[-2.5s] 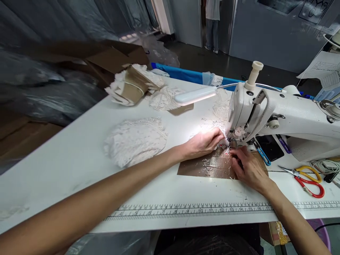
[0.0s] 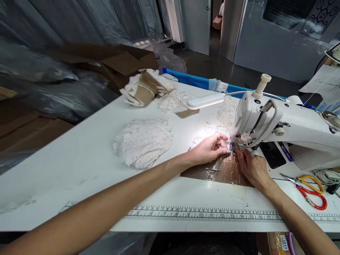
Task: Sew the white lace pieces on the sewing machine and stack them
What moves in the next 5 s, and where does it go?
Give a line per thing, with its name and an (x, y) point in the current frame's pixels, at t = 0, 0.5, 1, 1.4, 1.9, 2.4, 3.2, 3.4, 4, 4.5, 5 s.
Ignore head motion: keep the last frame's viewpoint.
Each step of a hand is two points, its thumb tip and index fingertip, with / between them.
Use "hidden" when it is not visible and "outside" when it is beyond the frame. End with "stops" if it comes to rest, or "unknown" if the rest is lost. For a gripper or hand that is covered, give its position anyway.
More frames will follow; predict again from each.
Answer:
white lace piece: (214, 137) (213, 136) (212, 136) (213, 140) (217, 139) (217, 141) (217, 142) (217, 143) (216, 143) (216, 143) (215, 145)
blue thread snips: hidden (233, 151) (233, 151) (237, 159) (261, 156) stops
left hand: (228, 150)/(226, 144) (224, 148)/(225, 137) (223, 149)/(227, 137) (225, 157)/(228, 147) (225, 150)/(222, 153) (227, 155)/(225, 157) (228, 156)/(228, 159) (229, 156)/(227, 158) (227, 156)/(222, 160) (227, 156)/(222, 160) (225, 158)/(222, 162)
right hand: (236, 152)/(240, 158) (229, 149)/(234, 150) (227, 149)/(233, 150) (231, 156)/(234, 157) (239, 160)/(235, 158) (234, 165)/(227, 159) (237, 159)/(230, 153) (236, 161)/(229, 154) (236, 162)/(229, 155) (237, 164)/(228, 157) (236, 164)/(228, 157)

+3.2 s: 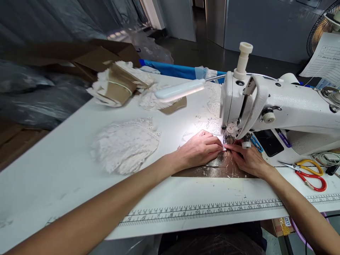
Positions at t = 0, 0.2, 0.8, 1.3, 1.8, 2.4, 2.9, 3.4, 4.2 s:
white lace piece: (207, 136) (207, 137) (207, 137) (206, 137) (205, 140) (204, 142) (205, 141) (203, 138) (203, 129)
left hand: (221, 150)/(222, 152) (222, 150)/(221, 152) (220, 150)/(216, 154) (220, 150)/(216, 154) (218, 153)/(216, 156) (216, 154)/(217, 154) (216, 152)/(219, 151) (216, 152)/(222, 145) (213, 140)/(222, 139)
right hand: (232, 151)/(225, 146) (232, 153)/(224, 146) (232, 154)/(224, 147) (233, 156)/(223, 150) (231, 157)/(223, 150) (230, 156)/(223, 149) (230, 158)/(223, 146) (235, 146)/(233, 149) (239, 146)/(236, 145)

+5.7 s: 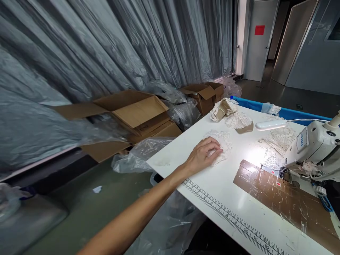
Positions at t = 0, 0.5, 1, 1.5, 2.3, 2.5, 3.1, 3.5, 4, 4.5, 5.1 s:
white lace piece: (218, 145) (235, 183) (250, 185) (262, 207) (265, 176) (269, 182) (263, 177) (264, 177) (262, 177) (265, 175) (263, 175)
left hand: (221, 150)/(220, 154) (240, 162)/(239, 164) (250, 176)/(246, 174) (265, 183)/(268, 179) (275, 153)/(274, 156) (270, 182)/(276, 180) (278, 213)/(278, 205) (283, 197)/(267, 197) (281, 186)/(278, 185) (280, 182)/(275, 184) (278, 185)/(275, 188)

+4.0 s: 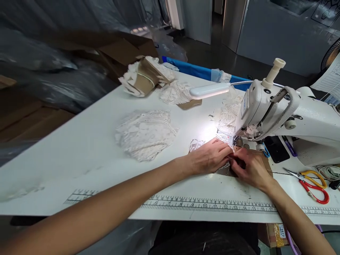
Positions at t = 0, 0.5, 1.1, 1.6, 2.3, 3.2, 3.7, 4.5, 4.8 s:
left hand: (232, 156)/(231, 155) (231, 153)/(228, 156) (230, 155)/(228, 159) (230, 155)/(230, 157) (229, 156)/(228, 158) (229, 156)/(230, 158) (228, 153)/(228, 150) (229, 153)/(228, 150) (230, 150)/(230, 148)
right hand: (234, 159)/(229, 159) (238, 154)/(231, 147) (238, 155)/(230, 148) (237, 159)/(228, 151) (243, 154)/(236, 149) (237, 163)/(227, 157) stops

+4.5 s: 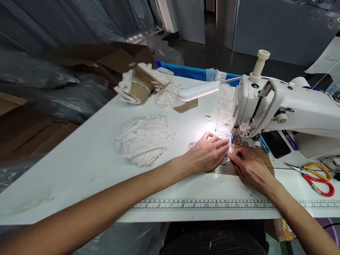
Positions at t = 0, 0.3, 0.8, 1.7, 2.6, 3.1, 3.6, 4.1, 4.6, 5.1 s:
white lace piece: (215, 150) (214, 148) (214, 146) (214, 143) (214, 141) (215, 136) (217, 138) (216, 138) (215, 141) (214, 141)
left hand: (227, 151)/(226, 149) (228, 148)/(229, 146) (226, 149)/(231, 146) (227, 148)/(226, 149) (228, 144)/(226, 145) (228, 143)/(223, 146) (227, 146)/(228, 147) (227, 148)/(227, 149) stops
right hand: (236, 162)/(227, 157) (237, 162)/(227, 155) (236, 161)/(227, 154) (237, 159)/(227, 153) (236, 155)/(230, 145) (245, 149)/(241, 149) (243, 150)/(236, 147) (238, 154)/(230, 147) stops

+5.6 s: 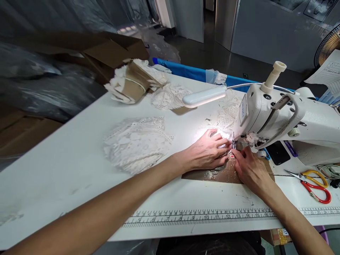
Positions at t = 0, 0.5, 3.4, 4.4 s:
white lace piece: (217, 145) (217, 143) (219, 136) (219, 136)
white lace piece: hidden hidden (184, 180) (137, 149)
left hand: (229, 154)/(226, 152) (228, 154)/(227, 149) (184, 160)/(186, 161) (137, 127)/(134, 129)
right hand: (238, 162)/(232, 152) (245, 148)/(244, 153) unknown

